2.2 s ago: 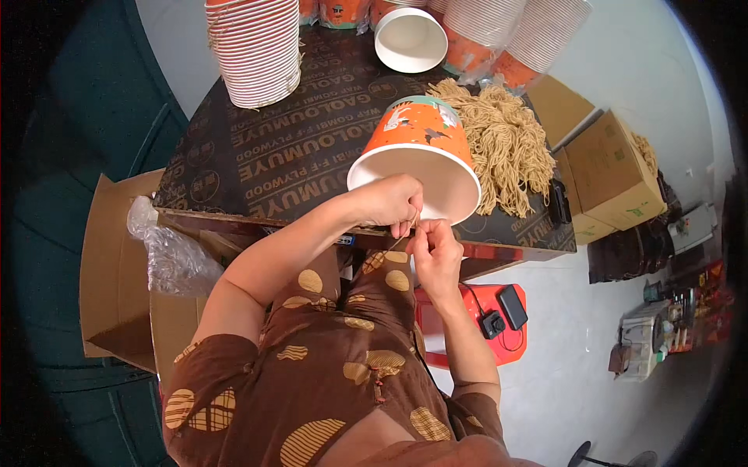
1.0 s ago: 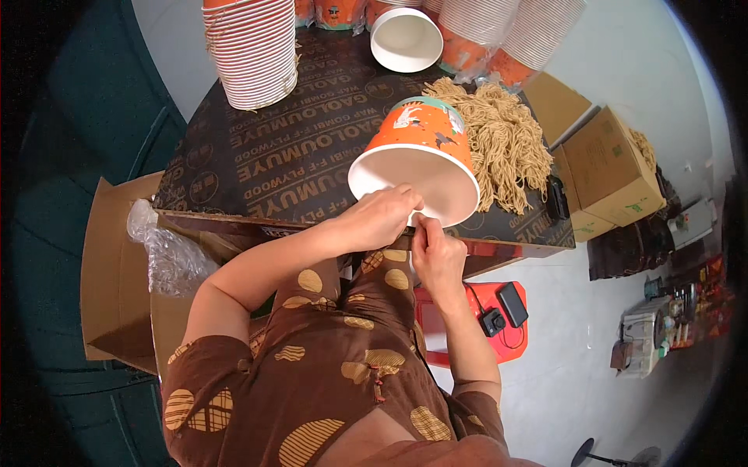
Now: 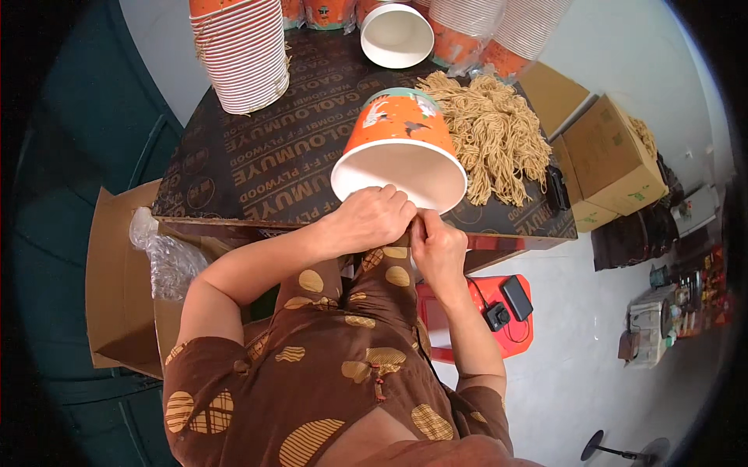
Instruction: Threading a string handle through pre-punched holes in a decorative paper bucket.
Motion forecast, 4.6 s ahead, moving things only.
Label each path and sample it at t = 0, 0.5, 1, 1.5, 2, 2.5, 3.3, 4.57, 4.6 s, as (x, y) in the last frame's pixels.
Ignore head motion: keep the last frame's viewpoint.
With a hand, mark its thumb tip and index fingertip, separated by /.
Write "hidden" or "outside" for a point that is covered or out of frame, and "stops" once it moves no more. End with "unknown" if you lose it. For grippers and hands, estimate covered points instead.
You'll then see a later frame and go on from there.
orange Halloween paper bucket: (399, 152) (391, 150) (391, 150) (390, 151) (371, 135) (372, 134) (393, 161) (408, 161) (408, 162)
tan twine string: (415, 217) (409, 213) (406, 215) (405, 222) (392, 216) (395, 210) (412, 228) (417, 233) (417, 233)
left hand: (397, 216)/(395, 212) (396, 215)/(391, 216) (395, 211)/(391, 210) (393, 203)/(391, 201) (379, 186)/(379, 184) (383, 185)/(380, 185) (398, 215)/(391, 217) (413, 215)/(409, 218) (413, 216)/(408, 219)
right hand: (416, 220)/(420, 216) (414, 217)/(413, 200) (410, 218)/(415, 212) (411, 236)/(414, 233) (411, 241)/(415, 236) (408, 204)/(413, 201) (419, 236)/(426, 238) (421, 239)/(418, 241) (418, 241)/(414, 242)

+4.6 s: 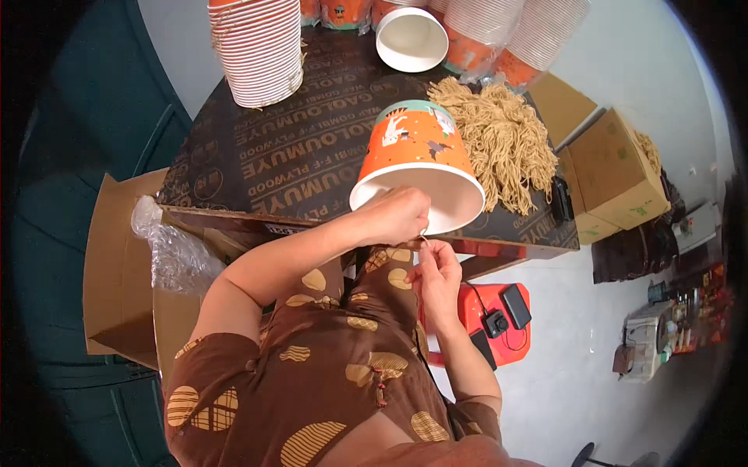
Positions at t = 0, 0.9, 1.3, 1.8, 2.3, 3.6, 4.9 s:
right hand: (423, 246)/(419, 247) (426, 247)/(431, 246) (426, 234)/(431, 235) (438, 245)/(445, 246) (440, 248)/(442, 241) (426, 242)/(431, 239) (427, 235)/(431, 229)

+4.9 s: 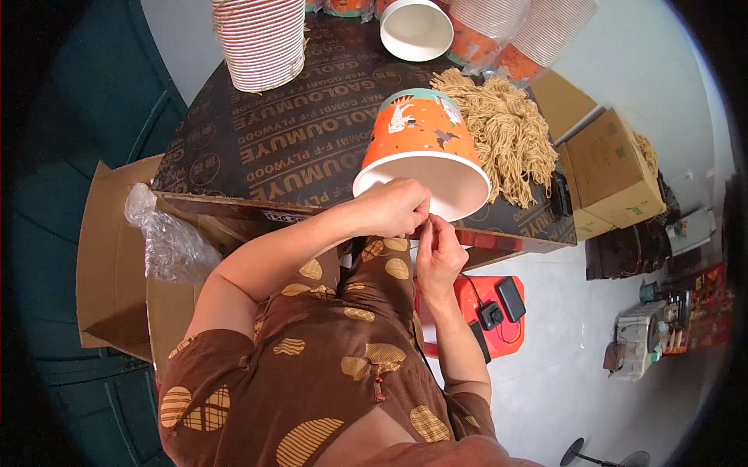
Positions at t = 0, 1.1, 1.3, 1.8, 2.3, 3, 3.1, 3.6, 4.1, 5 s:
orange Halloween paper bucket: (421, 155) (422, 154) (424, 155) (424, 155) (421, 155) (415, 154) (414, 154) (410, 154) (432, 161) (400, 159)
tan twine string: (425, 218) (421, 219) (419, 221) (418, 221) (420, 220) (419, 230) (419, 232) (417, 241) (427, 234) (444, 220)
left hand: (417, 214)/(414, 219) (414, 208)/(421, 201) (406, 217)/(407, 211) (407, 227)/(408, 222) (414, 222)/(410, 218) (405, 214)/(403, 215) (406, 212)/(403, 213) (401, 209)/(395, 207) (431, 232)/(430, 216) (359, 218)/(354, 210)
right hand: (427, 223)/(432, 217) (424, 227)/(427, 222) (426, 227)/(428, 222) (425, 226)/(423, 224) (423, 226)/(422, 223) (423, 247)/(427, 243) (424, 249)/(427, 245) (427, 259)/(424, 251) (422, 253)/(424, 248) (412, 229)/(404, 243)

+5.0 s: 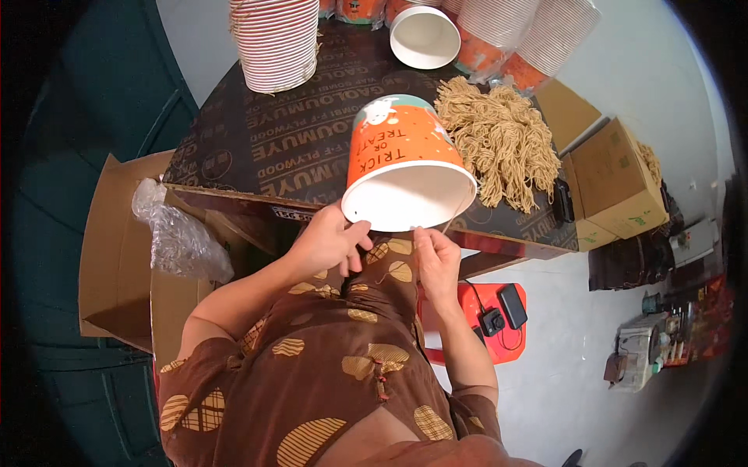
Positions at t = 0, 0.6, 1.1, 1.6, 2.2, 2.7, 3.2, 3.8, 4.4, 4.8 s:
orange Halloween paper bucket: (407, 162) (394, 151) (390, 107) (326, 103) (351, 141) (362, 159) (377, 162) (360, 163) (367, 164) (370, 169)
tan twine string: (449, 223) (428, 202) (386, 176) (340, 195) (354, 242) (352, 241) (353, 238) (348, 236) stops
left hand: (365, 218)/(361, 210) (348, 190)/(358, 206) (373, 159)/(390, 163) (348, 165)/(369, 183) (352, 208)/(368, 232) (366, 220)/(390, 243) (365, 223)/(365, 255) (363, 216)/(400, 230) (361, 221)/(388, 242) (363, 218)/(390, 241)
right hand: (417, 231)/(408, 245) (411, 264)/(412, 261) (404, 278)/(405, 273) (464, 259)/(464, 243) (478, 253)/(477, 242) (432, 251)/(449, 210) (419, 253)/(448, 204) (412, 255)/(447, 203) (410, 264)/(413, 256) (416, 256)/(422, 255)

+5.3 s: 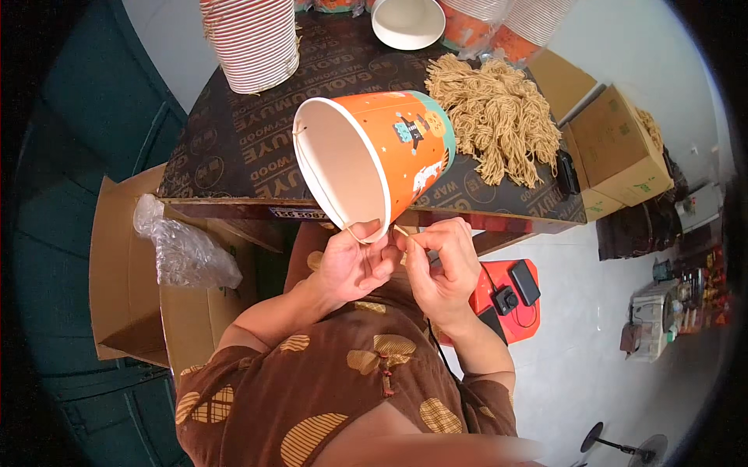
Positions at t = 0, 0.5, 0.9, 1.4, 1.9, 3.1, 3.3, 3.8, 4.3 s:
orange Halloween paper bucket: (370, 160) (375, 163) (383, 158) (437, 159) (444, 158) (402, 144) stops
tan twine string: (349, 230) (352, 232) (352, 211) (424, 204) (444, 213) (396, 177) stops
left hand: (365, 218)/(390, 236) (369, 219)/(388, 240) (380, 216)/(393, 223) (393, 230)/(397, 237) (403, 257)/(421, 237) (390, 203)/(388, 199) stops
right hand: (408, 242)/(416, 243) (405, 240)/(414, 241) (414, 233)/(415, 238) (428, 223)/(423, 234) (424, 218)/(417, 234) (407, 207)/(400, 218) stops

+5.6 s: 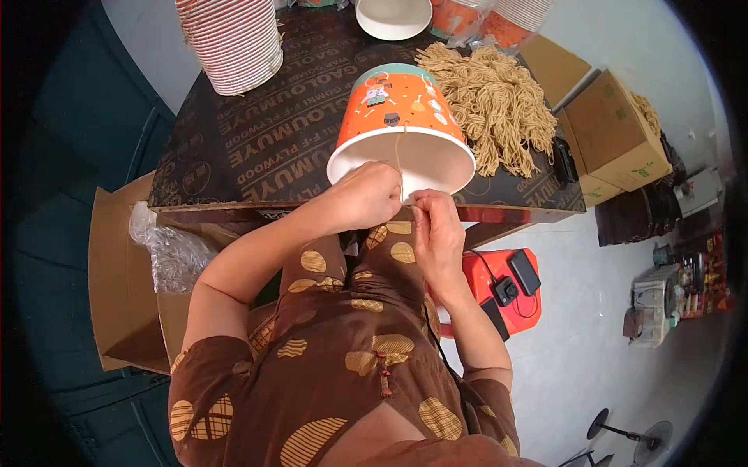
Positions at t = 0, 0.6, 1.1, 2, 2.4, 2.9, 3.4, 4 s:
orange Halloween paper bucket: (401, 133) (404, 133) (405, 135) (406, 139) (409, 138) (422, 125) stops
tan twine string: (400, 169) (405, 168) (404, 166) (410, 203) (406, 184) (417, 161) stops
left hand: (388, 199)/(383, 202) (398, 190)/(396, 197) (399, 187)/(399, 190) (404, 186)/(401, 188) (409, 179)/(404, 182) (404, 170)/(406, 172) (408, 183)/(405, 187) (409, 181)/(404, 187)
right hand: (417, 209)/(421, 205) (417, 209)/(420, 206) (425, 217)/(418, 210) (411, 245)/(419, 229) (414, 229)/(419, 224) (429, 198)/(427, 191) (427, 199)/(426, 191) (428, 188)/(432, 189)

